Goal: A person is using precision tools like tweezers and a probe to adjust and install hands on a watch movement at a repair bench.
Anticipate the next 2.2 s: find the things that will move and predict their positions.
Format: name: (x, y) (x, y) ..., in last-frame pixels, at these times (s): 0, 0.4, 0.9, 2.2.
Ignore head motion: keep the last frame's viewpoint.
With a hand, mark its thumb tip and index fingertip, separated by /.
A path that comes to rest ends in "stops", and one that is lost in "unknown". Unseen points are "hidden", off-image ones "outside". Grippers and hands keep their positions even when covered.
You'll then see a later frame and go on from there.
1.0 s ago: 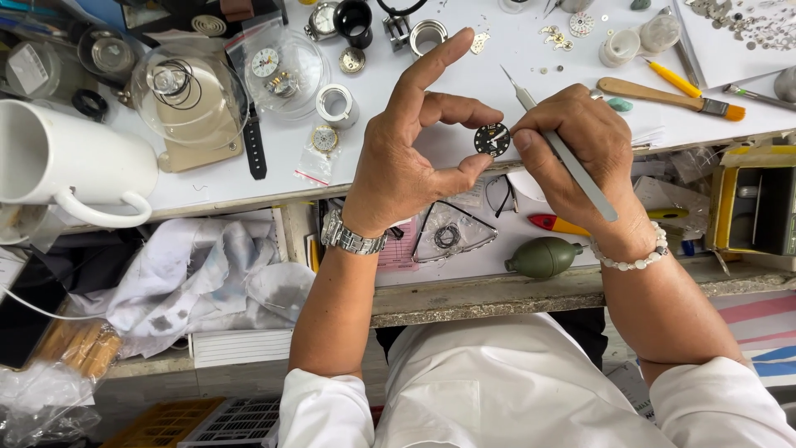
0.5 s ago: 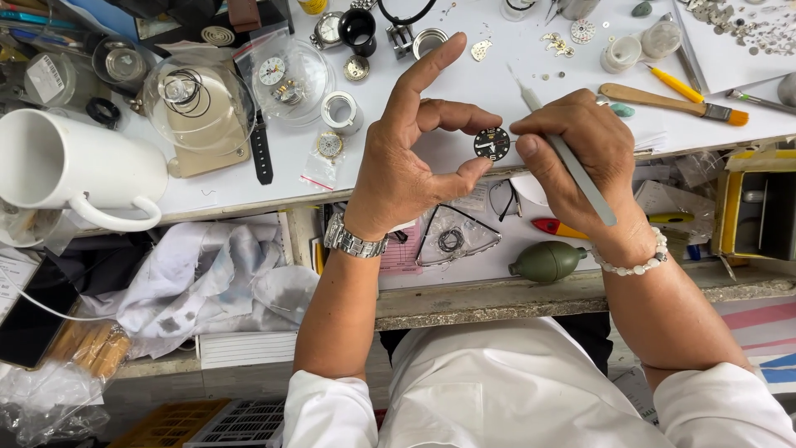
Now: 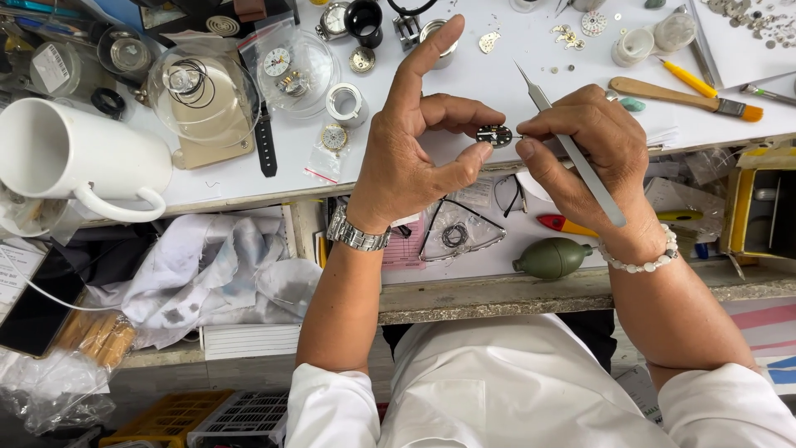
left hand: (487, 149)/(451, 27) (484, 144)/(452, 27) (495, 158)/(454, 23) (503, 163)/(432, 11)

